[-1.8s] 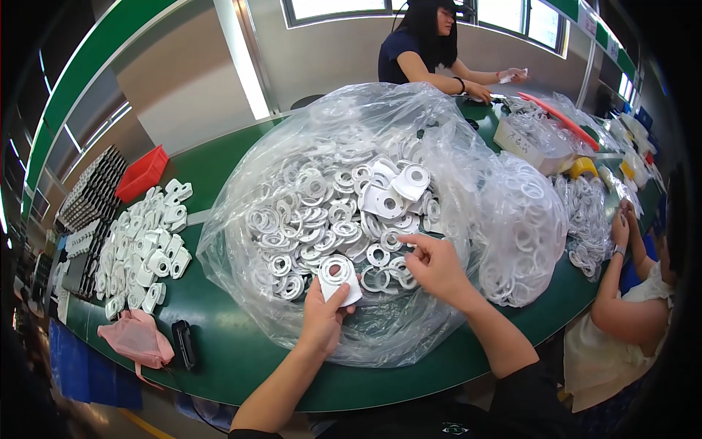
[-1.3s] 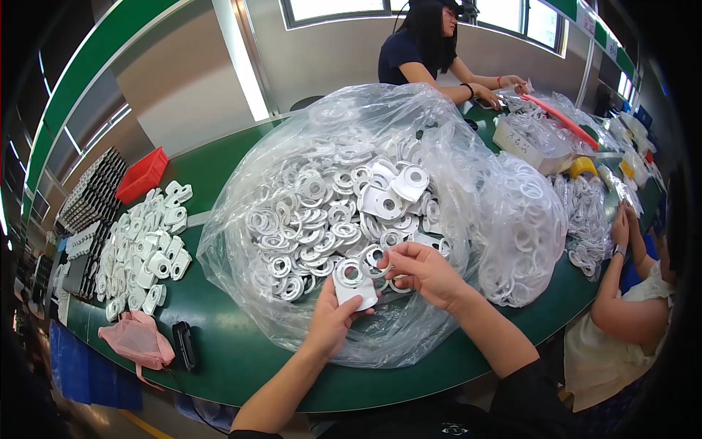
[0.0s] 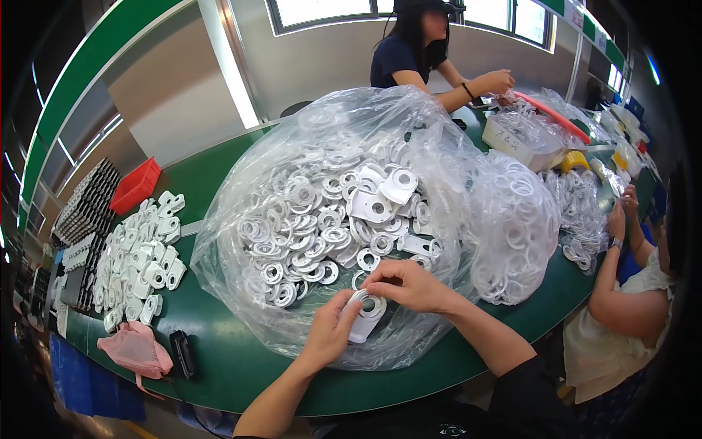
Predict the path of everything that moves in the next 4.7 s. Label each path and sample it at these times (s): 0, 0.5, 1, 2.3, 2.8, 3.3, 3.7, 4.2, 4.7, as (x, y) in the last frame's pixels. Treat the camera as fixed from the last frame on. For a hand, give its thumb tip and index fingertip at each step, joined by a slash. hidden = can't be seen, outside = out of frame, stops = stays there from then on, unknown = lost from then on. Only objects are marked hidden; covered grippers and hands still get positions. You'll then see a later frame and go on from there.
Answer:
white plastic plate with round hole: (365, 315) (363, 313) (367, 308) (347, 288) hidden hidden hidden hidden hidden
thin white plastic ring: (367, 305) (363, 301) (362, 306) (343, 285) hidden hidden hidden hidden hidden
white plastic plate with round hole: (416, 246) (416, 246) (416, 246) (416, 246) (416, 246) (401, 250) (389, 254) (372, 258) (351, 271)
left hand: (364, 308)/(364, 296) (352, 300)/(353, 302) (346, 297)/(360, 304) (352, 309)/(338, 289) (213, 250)/(209, 247) (256, 277)/(241, 248) (307, 312)/(307, 303) (334, 283)/(327, 265) (343, 295)/(325, 270)
right hand: (371, 289)/(368, 287) (365, 280)/(362, 282) (366, 291)/(358, 287) (346, 297)/(363, 284) (355, 279)/(352, 272) (395, 241)/(404, 213) (399, 250)/(409, 251) (388, 250)/(384, 250) (365, 283)/(367, 280)

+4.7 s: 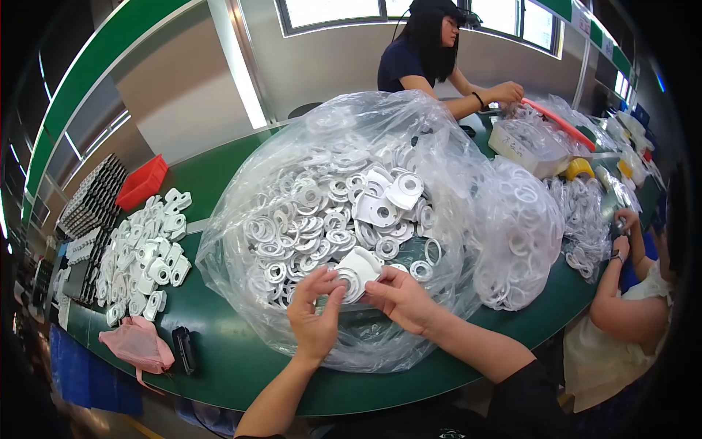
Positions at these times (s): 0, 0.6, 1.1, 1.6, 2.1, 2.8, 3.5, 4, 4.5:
white plastic plate with round hole: (355, 273) (323, 286) (347, 296) (366, 316) (369, 325) (370, 315) (366, 324) (367, 329) (363, 299)
small white plastic washer: (347, 284) (312, 285) (345, 287) (372, 305) (372, 304) (373, 303) (369, 314) (370, 319) (356, 295)
thin white plastic ring: (370, 287) (372, 286) (376, 291) (373, 305) (375, 313) (374, 305) (371, 313) (371, 318) (356, 294)
left hand: (347, 297)/(330, 272) (307, 283)/(313, 277) (349, 304)/(351, 286) (364, 323)/(371, 290) (369, 322)/(377, 301) (370, 314)/(375, 294) (361, 308)/(360, 309) (359, 307)/(355, 316) (342, 299)/(352, 292)
right hand: (369, 285)/(370, 282) (386, 299)/(385, 292) (378, 280)/(367, 276) (377, 300)/(361, 296) (374, 308)/(357, 303) (368, 300)/(364, 287) (369, 300)/(371, 297) (367, 304)/(375, 299) (367, 289)/(359, 283)

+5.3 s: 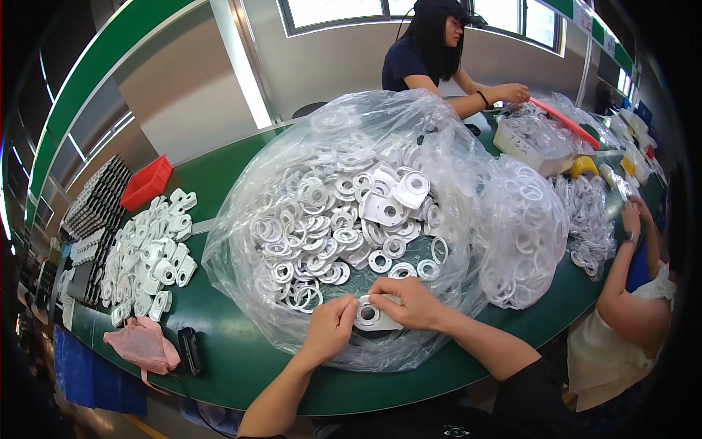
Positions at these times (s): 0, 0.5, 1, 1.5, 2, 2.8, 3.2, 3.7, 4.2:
white plastic plate with round hole: (376, 314) (373, 300) (236, 256) (171, 270) stops
large clear plastic bag of white parts: (344, 227) (344, 227) (344, 227) (355, 224) (348, 228) (331, 238) (338, 238) stops
white plastic plate with round hole: hidden hidden hidden hidden hidden (377, 327) (357, 304) (365, 320) (363, 310)
thin white plastic ring: hidden hidden hidden hidden hidden hidden hidden (402, 295) (362, 299)
left hand: (355, 303)/(352, 312) (374, 312)/(367, 292) (239, 261)/(229, 250) (187, 250)/(173, 246) (297, 273)/(258, 250) (380, 336)/(374, 295) (372, 326)/(353, 282) (355, 307)/(350, 296) (351, 300)/(365, 293)
right hand: (373, 303)/(372, 298) (374, 283)/(384, 294) (410, 191)/(403, 176) (447, 169)/(460, 162) (416, 190)/(417, 184) (417, 263)/(415, 250) (429, 252)/(433, 248) (408, 295)/(414, 287) (379, 318)/(376, 308)

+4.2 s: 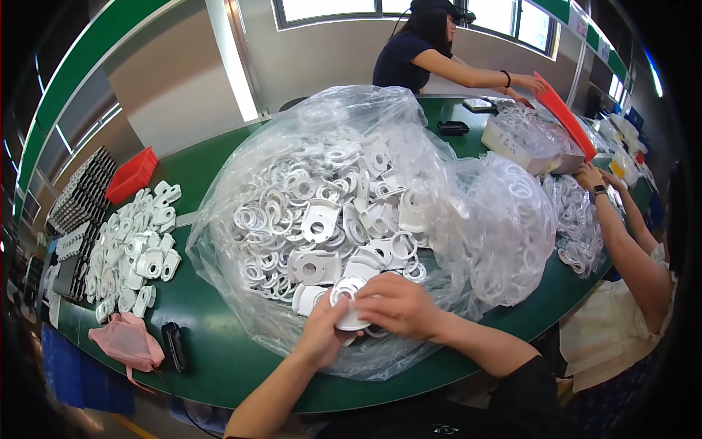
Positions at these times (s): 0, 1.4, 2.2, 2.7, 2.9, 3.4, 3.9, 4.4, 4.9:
white plastic plate with round hole: (350, 304) (355, 300) (364, 316) (369, 322) (370, 299) (369, 317) (366, 299) (342, 301) hidden
thin white plastic ring: (349, 293) (357, 289) (369, 308) (371, 309) (362, 293) (365, 316) hidden hidden hidden
left hand: (338, 294)/(351, 287) (353, 305)/(358, 286) (370, 317)/(367, 303) (358, 306)/(356, 313) (356, 305)/(361, 302) (358, 306)/(356, 312) (368, 313)/(358, 290) (324, 298)/(324, 276) (280, 273)/(273, 266)
right hand: (366, 313)/(364, 303) (388, 304)/(373, 296) (376, 299)/(368, 295) (374, 294)/(368, 293) (376, 286)/(367, 282) (371, 306)/(363, 301) (374, 288)/(377, 285) (379, 286)/(373, 275) (386, 305)/(384, 289)

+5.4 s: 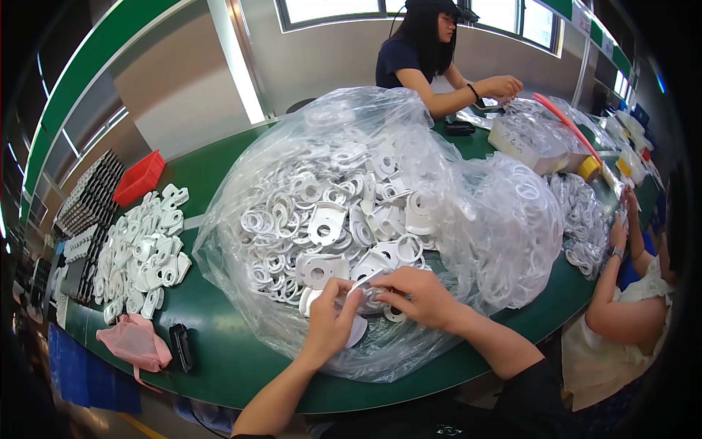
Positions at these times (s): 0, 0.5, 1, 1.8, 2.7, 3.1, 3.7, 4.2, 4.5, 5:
white plastic plate with round hole: (367, 289) (359, 305) (351, 301) (376, 312) (371, 320) (374, 332) (369, 299) (379, 311) (379, 322) (369, 297)
small white plastic washer: (373, 296) (347, 296) (347, 290) (379, 301) (378, 312) (378, 323) (363, 289) (375, 312) (370, 323) hidden
thin white plastic ring: (409, 249) (409, 249) (396, 261) (381, 300) (378, 311) (379, 322) (363, 288) (375, 311) (370, 322) hidden
left hand: (358, 294)/(353, 292) (351, 296)/(350, 285) (337, 295)/(353, 284) (374, 322)/(374, 294) (377, 324)/(375, 301) (369, 314)/(366, 317) (357, 301)/(358, 296) (364, 310)/(369, 314) (360, 309)/(356, 315) (378, 315)/(361, 289)
right hand: (381, 302)/(378, 289) (412, 252)/(417, 233) (407, 255)/(409, 251) (384, 287)/(382, 283) (380, 298)/(376, 294) (378, 310)/(383, 306) (383, 283)/(373, 284) (381, 298)/(374, 295) (377, 307)/(375, 304) (374, 305)/(372, 283)

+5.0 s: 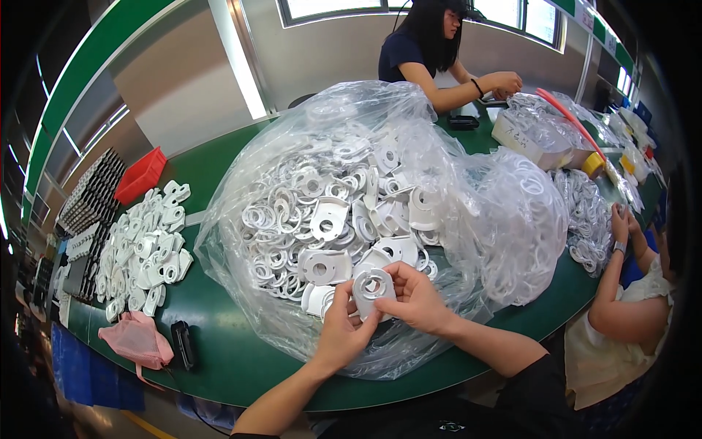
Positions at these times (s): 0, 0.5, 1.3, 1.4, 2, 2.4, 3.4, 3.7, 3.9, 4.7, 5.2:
white plastic plate with round hole: (373, 293) (375, 294) (231, 254) (159, 255) hidden hidden hidden hidden hidden hidden hidden
white plastic plate with round hole: (325, 267) (325, 267) (325, 267) (325, 267) (325, 267) (329, 276) (370, 309) (350, 291) (351, 294) (380, 311) (381, 315)
small white plastic washer: (401, 307) (401, 307) (401, 307) (401, 307) (403, 303) (401, 277) (364, 296) (342, 281) (348, 284) (384, 301) (385, 304)
thin white plastic ring: hidden hidden hidden hidden hidden hidden hidden hidden (426, 265) (385, 300) (385, 303)
left hand: (382, 311)/(365, 285) (381, 315)/(367, 285) (219, 261)/(215, 244) (166, 258)/(158, 260) (320, 282)/(330, 260) (325, 289)/(321, 263) (359, 296)/(369, 291) (340, 283)/(350, 274) (344, 287)/(354, 277) (383, 324)/(384, 291) (382, 315)/(386, 293)
right hand: (378, 301)/(376, 279) (377, 295)/(376, 280) (390, 294)/(381, 284) (392, 291)/(384, 281) (401, 312)/(393, 294) (406, 272)/(397, 263) (401, 271)/(402, 262) (420, 273)/(427, 269) (426, 262)/(433, 260) (387, 295)/(381, 287) (382, 297)/(378, 288)

